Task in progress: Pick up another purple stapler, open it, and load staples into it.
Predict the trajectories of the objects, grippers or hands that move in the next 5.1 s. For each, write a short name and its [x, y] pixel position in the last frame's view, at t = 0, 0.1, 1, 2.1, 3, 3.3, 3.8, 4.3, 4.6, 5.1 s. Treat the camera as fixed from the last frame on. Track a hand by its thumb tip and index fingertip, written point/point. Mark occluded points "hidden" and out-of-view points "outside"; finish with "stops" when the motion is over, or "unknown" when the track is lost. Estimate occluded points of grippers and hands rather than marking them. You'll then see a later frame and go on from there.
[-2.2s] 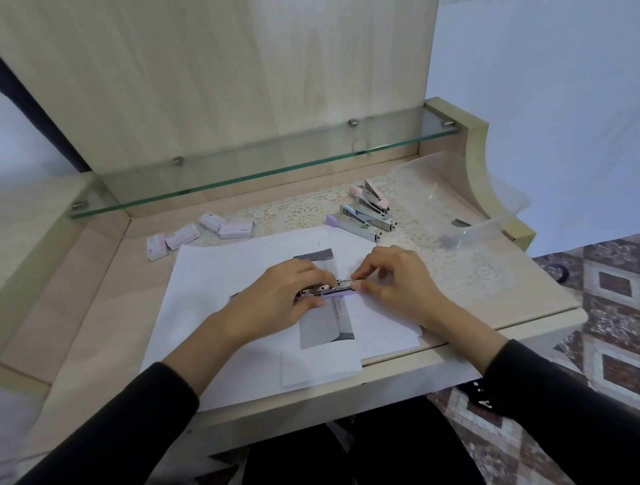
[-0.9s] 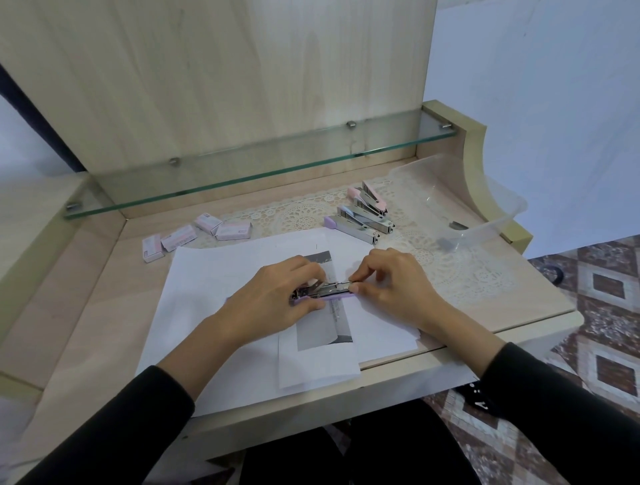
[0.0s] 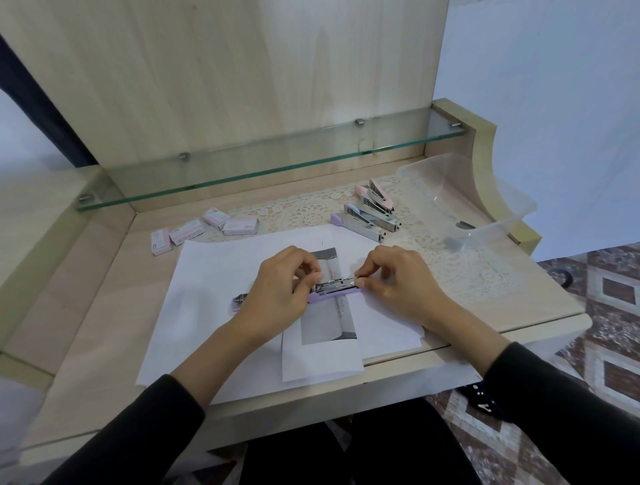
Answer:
purple stapler: [330, 289] [328, 290] [333, 289] [316, 276] [315, 268] [318, 277] [318, 273] [307, 268] [306, 262] [306, 253]
left hand: [316, 272]/[318, 274] [309, 272]/[311, 275] [323, 296]/[316, 285] [314, 293]/[309, 263] [295, 274]/[298, 262] [302, 282]/[305, 273] [315, 297]/[309, 263] [307, 288]/[300, 255] [306, 281]/[299, 248] [306, 275]/[302, 236]
right hand: [357, 279]/[359, 279] [357, 280]/[359, 280] [360, 285]/[340, 279] [347, 278]/[333, 277] [339, 271]/[336, 267] [356, 275]/[344, 272] [355, 271]/[349, 271] [334, 274]/[328, 268] [329, 262]/[325, 253] [319, 254]/[324, 248]

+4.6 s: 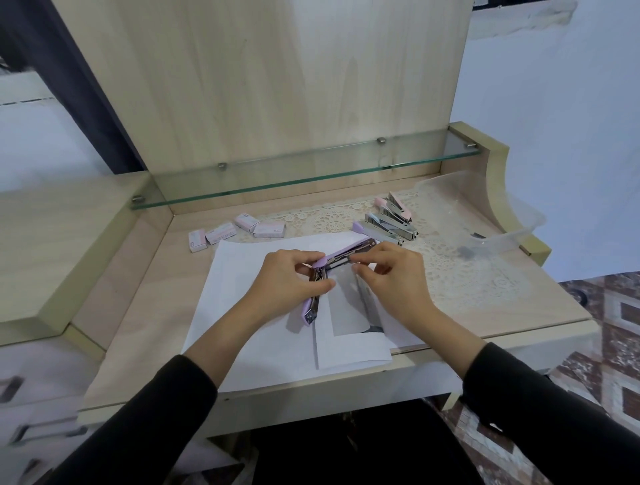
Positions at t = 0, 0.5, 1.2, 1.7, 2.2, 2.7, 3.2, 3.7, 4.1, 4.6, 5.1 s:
purple stapler: [330, 263] [331, 254] [333, 251] [327, 258] [330, 271] [331, 271] [326, 280] stops
small pink staple box: [269, 230] [269, 230] [269, 230] [269, 230] [269, 230] [269, 230] [269, 230] [270, 231] [272, 230] [281, 260] [281, 261]
short metal staple strip: hidden hidden hidden [352, 242] [482, 188] [470, 206] [460, 223] [450, 239] stops
left hand: [332, 278]/[326, 249] [333, 271]/[330, 238] [338, 269]/[338, 241] [326, 275]/[325, 247] [330, 293]/[328, 263] [333, 294]/[329, 263] [271, 233]/[281, 235] [265, 235]/[270, 212] [272, 230]/[274, 212] [280, 262]/[268, 238] [270, 266]/[261, 252]
right hand: [353, 262]/[350, 254] [345, 254]/[349, 249] [347, 253]/[349, 255] [365, 245]/[364, 247] [487, 188]/[481, 189] [475, 185]/[465, 183] [325, 216]/[319, 214] [302, 233]/[297, 233] [303, 239]/[298, 237] [308, 259]/[305, 243] [293, 261]/[295, 249]

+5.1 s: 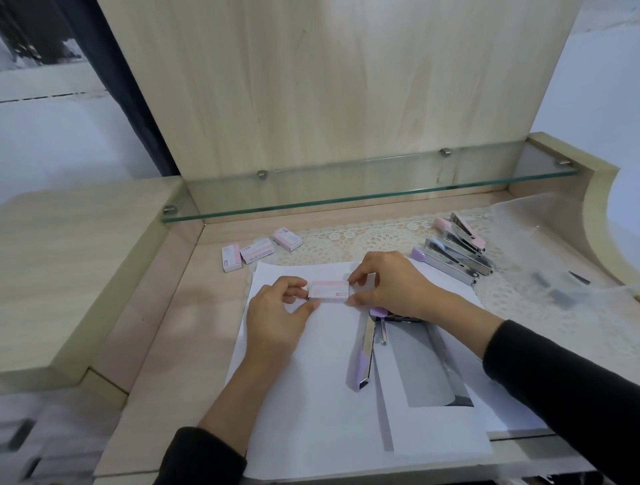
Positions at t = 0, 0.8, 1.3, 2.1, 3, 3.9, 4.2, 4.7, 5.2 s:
small pink staple box: [328, 291] [317, 292] [313, 296] [311, 298] [313, 298] [317, 302] [340, 321] stops
silver staple strip: hidden hidden hidden hidden hidden [375, 268] [400, 280] [427, 298] [437, 310]
left hand: [317, 298]/[307, 281] [332, 299]/[320, 267] [324, 297]/[320, 281] [325, 297]/[321, 282] [324, 296]/[318, 279] [328, 291]/[317, 266] [355, 319]/[359, 311] [381, 372]/[371, 318] [352, 343]/[361, 328]
right hand: [345, 295]/[346, 278] [331, 299]/[329, 280] [345, 286]/[345, 292] [343, 288]/[356, 278] [347, 293]/[363, 284] [380, 275]/[371, 269] [401, 283]/[398, 283] [428, 303]/[441, 306] [441, 312]/[437, 309]

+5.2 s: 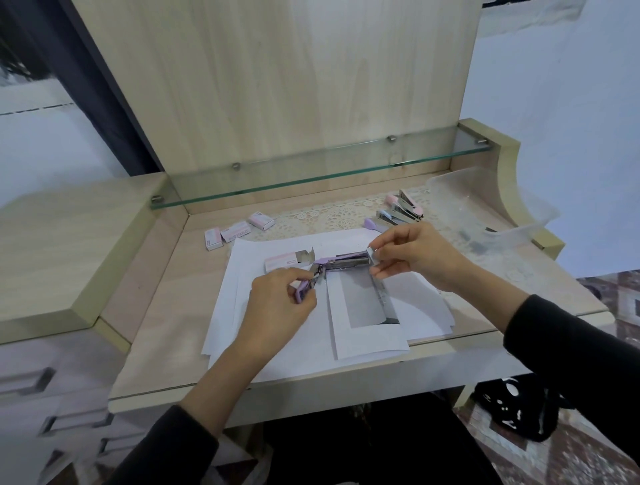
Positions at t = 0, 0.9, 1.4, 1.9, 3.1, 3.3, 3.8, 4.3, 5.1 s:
purple stapler: [332, 266] [344, 272] [340, 278] [334, 281] [328, 282] [329, 282] [333, 282] [335, 280] [325, 279]
silver staple strip: [372, 256] [383, 249] [368, 264] [348, 265] [342, 279] hidden hidden hidden hidden
left hand: [308, 286]/[315, 275] [321, 280]/[316, 258] [329, 264]/[329, 256] [322, 273]/[325, 259] [321, 272]/[322, 257] [322, 272]/[322, 257] [322, 270]/[322, 258] [322, 271]/[323, 259] [319, 272]/[319, 266]
right hand: [376, 258]/[371, 255] [385, 254]/[381, 249] [374, 270]/[366, 266] [353, 265]/[341, 260] [350, 281]/[344, 282] [352, 279]/[343, 277] [364, 277]/[347, 277] [367, 280]/[359, 264] [322, 269]/[316, 262]

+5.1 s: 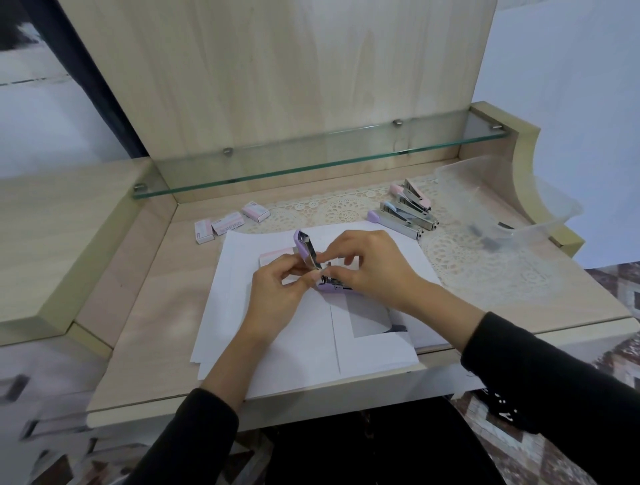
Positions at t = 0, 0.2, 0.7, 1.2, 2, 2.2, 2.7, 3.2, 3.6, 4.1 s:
purple stapler: [325, 278] [324, 278] [336, 279] [336, 279] [357, 270] [360, 270] [367, 276] [370, 277] [365, 273] [352, 266]
left hand: [318, 270]/[318, 264] [316, 270]/[317, 260] [315, 270]/[315, 262] [319, 270]/[315, 246] [363, 264]/[365, 245] [365, 264]/[367, 249] [370, 266]/[378, 256] [374, 265]/[373, 264] [367, 275]/[375, 253] [333, 274]/[341, 267]
right hand: [322, 269]/[315, 261] [333, 279]/[327, 266] [362, 290]/[348, 264] [372, 283]/[353, 275] [374, 282]/[374, 269] [377, 280]/[373, 269] [378, 281]/[380, 271] [377, 283]/[381, 276] [376, 281]/[377, 272] [388, 271]/[380, 257]

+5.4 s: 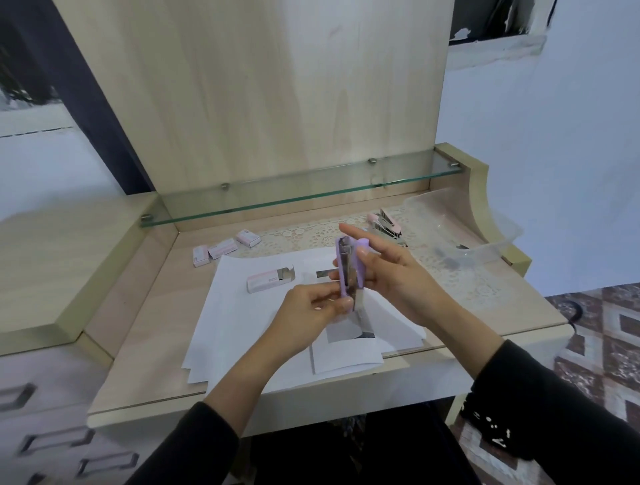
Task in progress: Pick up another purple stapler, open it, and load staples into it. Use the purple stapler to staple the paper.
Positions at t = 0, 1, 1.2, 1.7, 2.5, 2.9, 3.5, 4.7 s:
purple stapler: [350, 270] [348, 263] [359, 259] [368, 258] [385, 264] [377, 271] [367, 274] [355, 274]
small pink staple box: [266, 280] [273, 272] [266, 255] [275, 245] [266, 247] hidden hidden hidden
folded paper with gray print: [300, 322] [300, 322] [300, 322] [300, 322] [296, 331] [296, 317] [293, 301] [291, 311]
left hand: [350, 297]/[359, 284] [277, 277]/[276, 265] [267, 260]/[267, 244] [282, 247]/[281, 227] [327, 256]/[335, 251] [335, 233]/[345, 230] [345, 229]/[350, 212] [344, 285]/[329, 216]
right hand: [357, 248]/[339, 224] [331, 235]/[328, 262] [341, 233]/[341, 256] [355, 236]/[353, 258] [364, 253]/[362, 267] [356, 265]/[362, 278] [352, 270]/[372, 280] [342, 269]/[364, 285]

